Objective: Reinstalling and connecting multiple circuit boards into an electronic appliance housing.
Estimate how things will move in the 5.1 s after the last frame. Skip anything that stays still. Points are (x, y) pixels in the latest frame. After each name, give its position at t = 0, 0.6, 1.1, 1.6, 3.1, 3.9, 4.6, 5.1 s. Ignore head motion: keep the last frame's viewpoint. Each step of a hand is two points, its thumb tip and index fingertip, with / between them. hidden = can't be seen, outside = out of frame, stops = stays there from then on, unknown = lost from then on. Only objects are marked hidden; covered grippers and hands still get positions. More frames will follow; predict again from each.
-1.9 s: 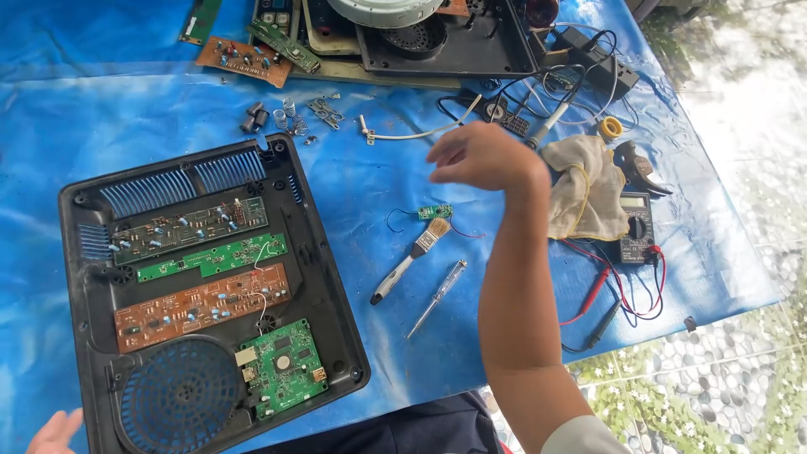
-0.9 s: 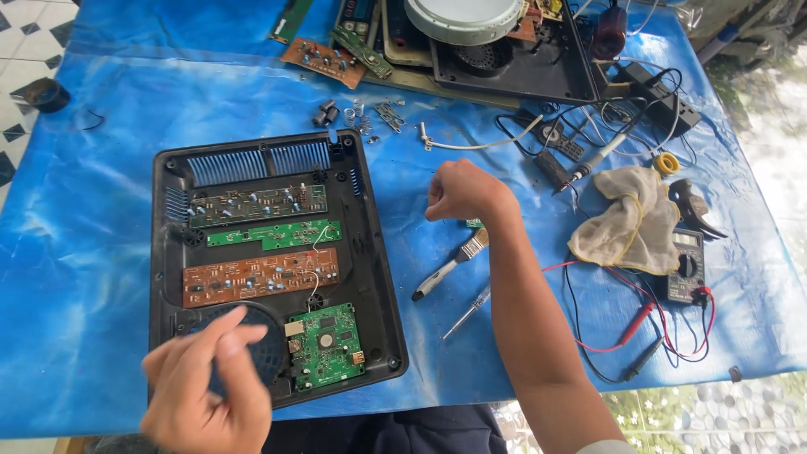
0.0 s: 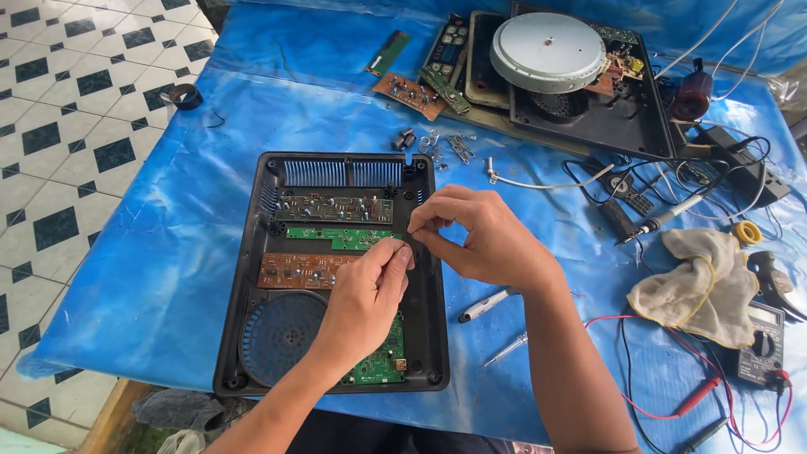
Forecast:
thin black wire: (409, 240) (383, 252) (375, 259) (354, 295) (346, 292) (375, 230) (370, 219) (383, 208)
left hand: (400, 252)/(414, 270) (391, 262)/(402, 276) (342, 281)/(338, 316) (349, 302)/(351, 331) (341, 298)/(337, 322) (363, 238)/(361, 257) (356, 200)/(370, 223) (382, 209)/(385, 222)
right hand: (423, 236)/(408, 228) (397, 256)/(385, 250) (410, 237)/(411, 225) (367, 294)/(356, 284) (356, 297)/(344, 285) (391, 227)/(388, 223) (387, 227)/(378, 217) (395, 207)/(386, 203)

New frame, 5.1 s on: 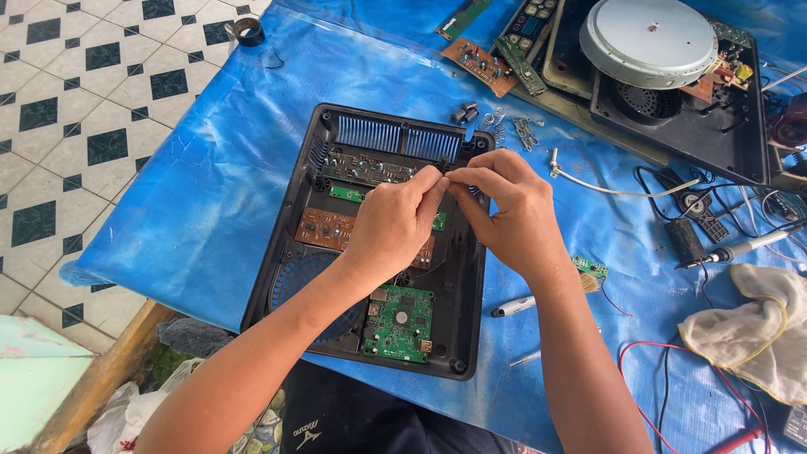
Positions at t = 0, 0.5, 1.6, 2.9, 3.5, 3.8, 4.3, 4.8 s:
thin black wire: (446, 180) (434, 175) (437, 247) (443, 180) (442, 195) (439, 241) stops
left hand: (442, 181)/(441, 196) (422, 176)/(416, 185) (418, 187)/(424, 189) (416, 195)/(427, 206) (425, 194)/(430, 194) (421, 193)/(426, 192) (394, 208)/(394, 197) (394, 215)/(398, 204)
right hand: (458, 182)/(449, 176) (445, 180)/(439, 176) (441, 192)/(437, 189) (471, 164)/(466, 165) (452, 172)/(447, 172) (428, 193)/(418, 176) (448, 190)/(444, 189) (447, 194)/(444, 194)

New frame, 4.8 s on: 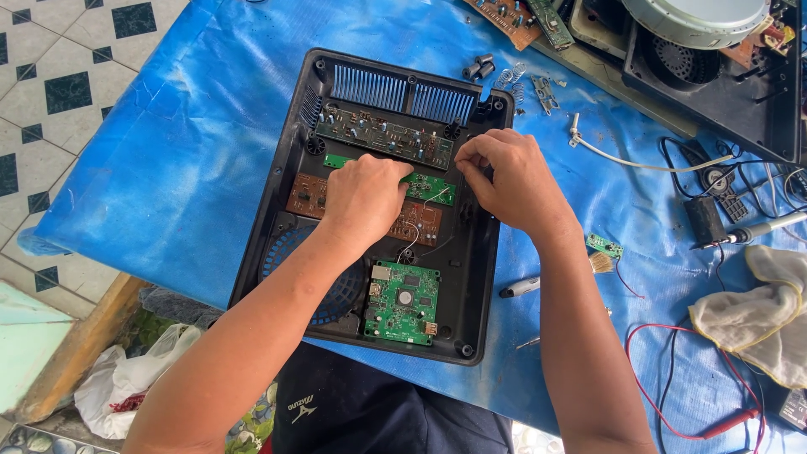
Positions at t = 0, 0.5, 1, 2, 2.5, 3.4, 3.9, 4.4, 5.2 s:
right hand: (461, 164)/(457, 163) (460, 170)/(456, 169) (458, 175)/(460, 177) (458, 186)/(452, 181) (460, 185)/(449, 177) (463, 183)/(460, 172) (459, 191)/(459, 179) (456, 186)/(452, 176) (450, 183)/(445, 173)

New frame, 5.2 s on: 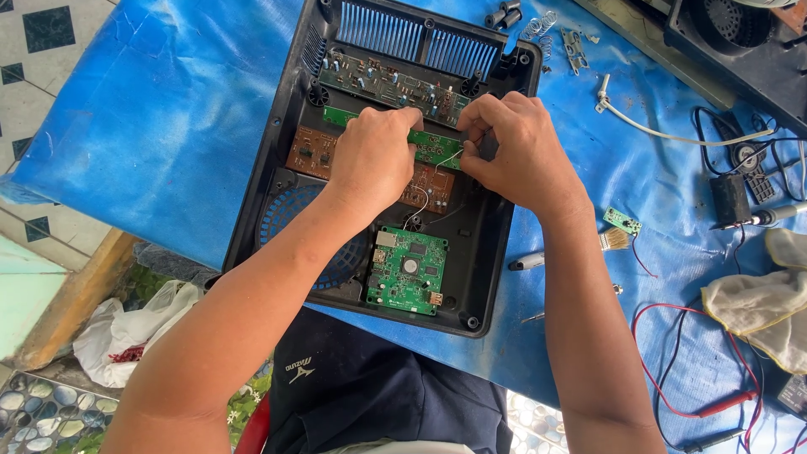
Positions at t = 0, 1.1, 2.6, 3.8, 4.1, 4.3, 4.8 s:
left hand: (405, 148)/(416, 121) (404, 146)/(414, 117) (396, 149)/(402, 150) (399, 146)/(415, 124) stops
right hand: (465, 145)/(461, 132) (453, 147)/(446, 139) (476, 150)/(458, 132) (485, 122)/(478, 112) (473, 123)/(464, 108) (466, 122)/(457, 115) (469, 122)/(468, 121)

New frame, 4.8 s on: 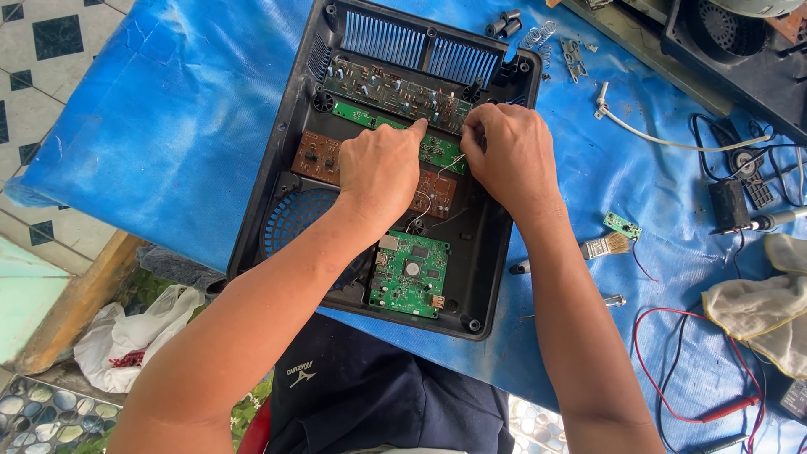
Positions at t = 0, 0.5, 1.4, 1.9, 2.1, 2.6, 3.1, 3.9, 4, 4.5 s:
right hand: (470, 128)/(469, 127) (472, 128)/(476, 131) (468, 129)/(470, 135) (459, 129)/(462, 135) (457, 130)/(459, 136) (458, 133)/(458, 135) (459, 130)/(456, 131) (453, 132)/(441, 127) stops

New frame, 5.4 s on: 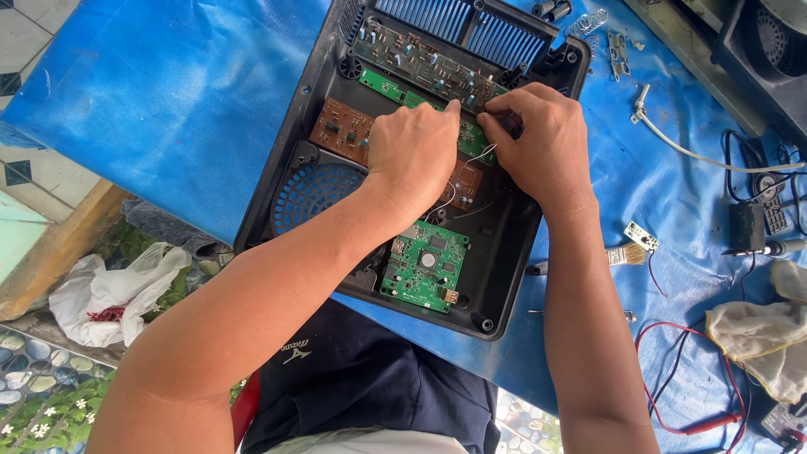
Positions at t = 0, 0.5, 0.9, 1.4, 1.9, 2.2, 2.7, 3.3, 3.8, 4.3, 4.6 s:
thin black wire: (494, 195) (494, 196) (494, 195) (494, 194) (493, 194) (493, 195) (495, 195) (498, 200) (514, 202) stops
left hand: (430, 127)/(453, 97) (429, 130)/(453, 96) (429, 129)/(453, 97) (429, 129)/(454, 96) (429, 132)/(454, 98) (430, 129)/(453, 97) (430, 129)/(454, 96) (445, 68)/(443, 25) (307, 111)/(278, 79) (290, 136)/(290, 127) (259, 127)/(281, 133)
right hand: (482, 116)/(488, 108) (486, 113)/(487, 108) (492, 111)/(487, 109) (496, 111)/(493, 112) (498, 112)/(497, 117) (485, 117)/(492, 105) (483, 114)/(486, 107) (494, 118)/(494, 111) (532, 116)/(527, 99) (588, 135)/(592, 102) (588, 144)/(590, 110)

